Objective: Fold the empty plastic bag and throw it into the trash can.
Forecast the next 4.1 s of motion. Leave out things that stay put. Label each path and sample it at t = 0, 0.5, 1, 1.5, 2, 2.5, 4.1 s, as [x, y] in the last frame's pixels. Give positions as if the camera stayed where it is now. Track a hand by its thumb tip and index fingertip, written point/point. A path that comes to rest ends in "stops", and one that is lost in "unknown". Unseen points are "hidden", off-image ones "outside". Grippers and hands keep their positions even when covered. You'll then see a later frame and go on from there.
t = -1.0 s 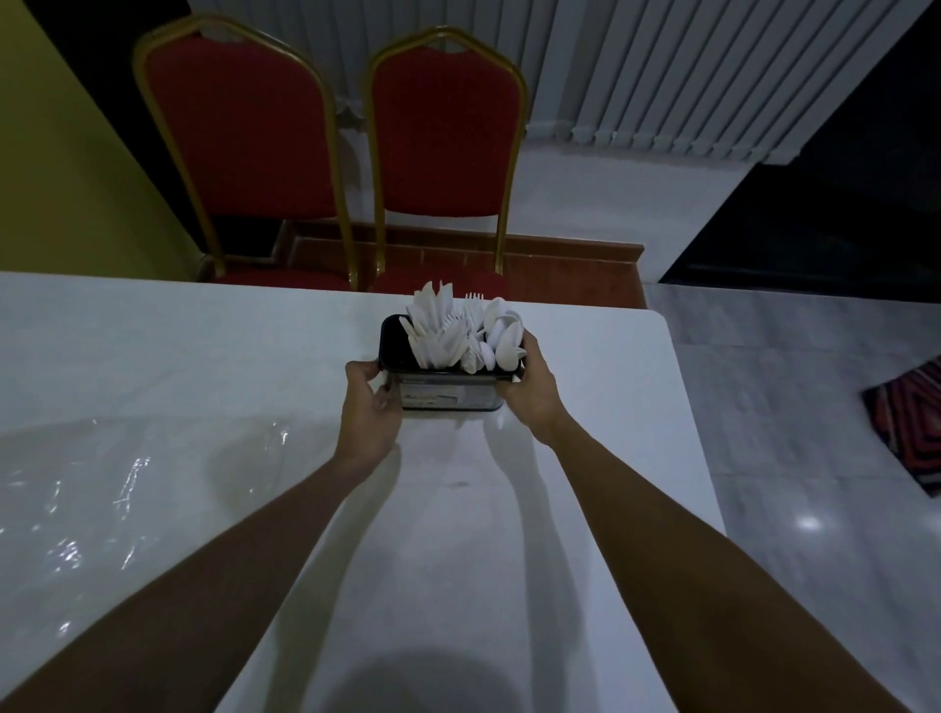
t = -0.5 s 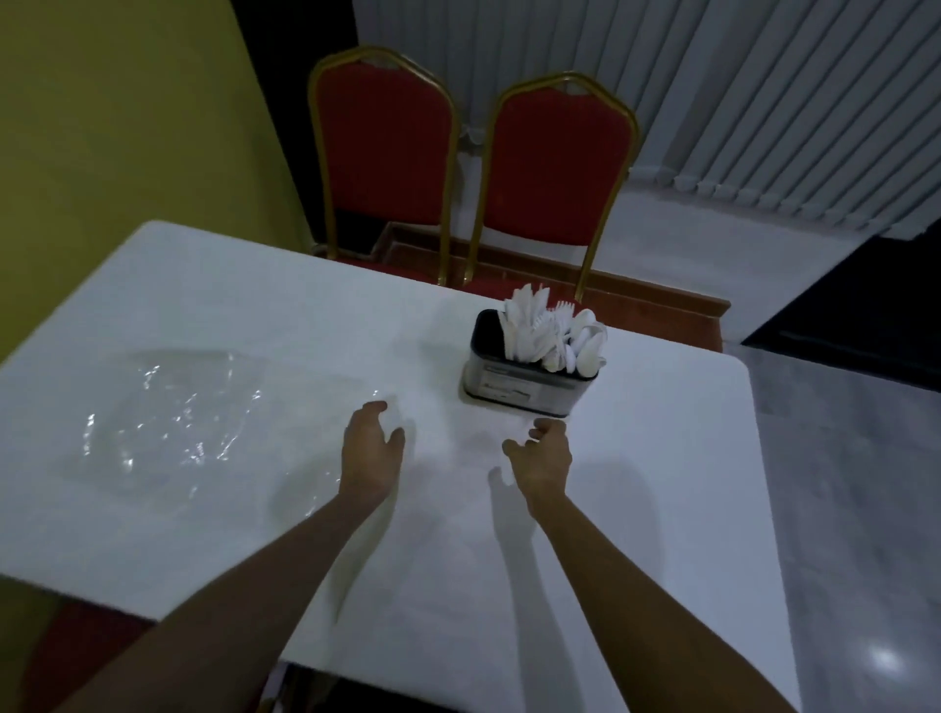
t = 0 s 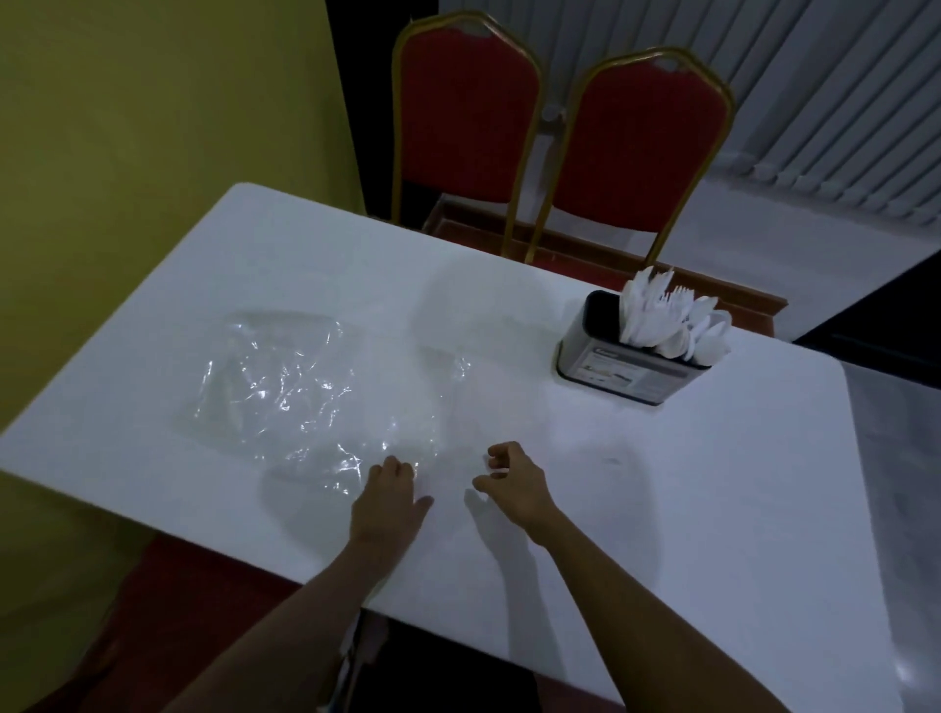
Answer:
clear plastic bag: [331, 404] [398, 444] [452, 464] [403, 453] [386, 443] [432, 464] [829, 587]
left hand: [429, 493]/[408, 477] [444, 498]/[442, 503] [431, 496]/[417, 429] [379, 443]/[372, 415] [347, 455]/[308, 431] [381, 462]/[375, 423] [850, 563]/[832, 556]
right hand: [475, 479]/[488, 455] [488, 460]/[485, 458] [542, 478]/[548, 492] [422, 407]/[435, 417] [389, 428]/[383, 414] [465, 447]/[476, 447] [873, 616]/[873, 636]

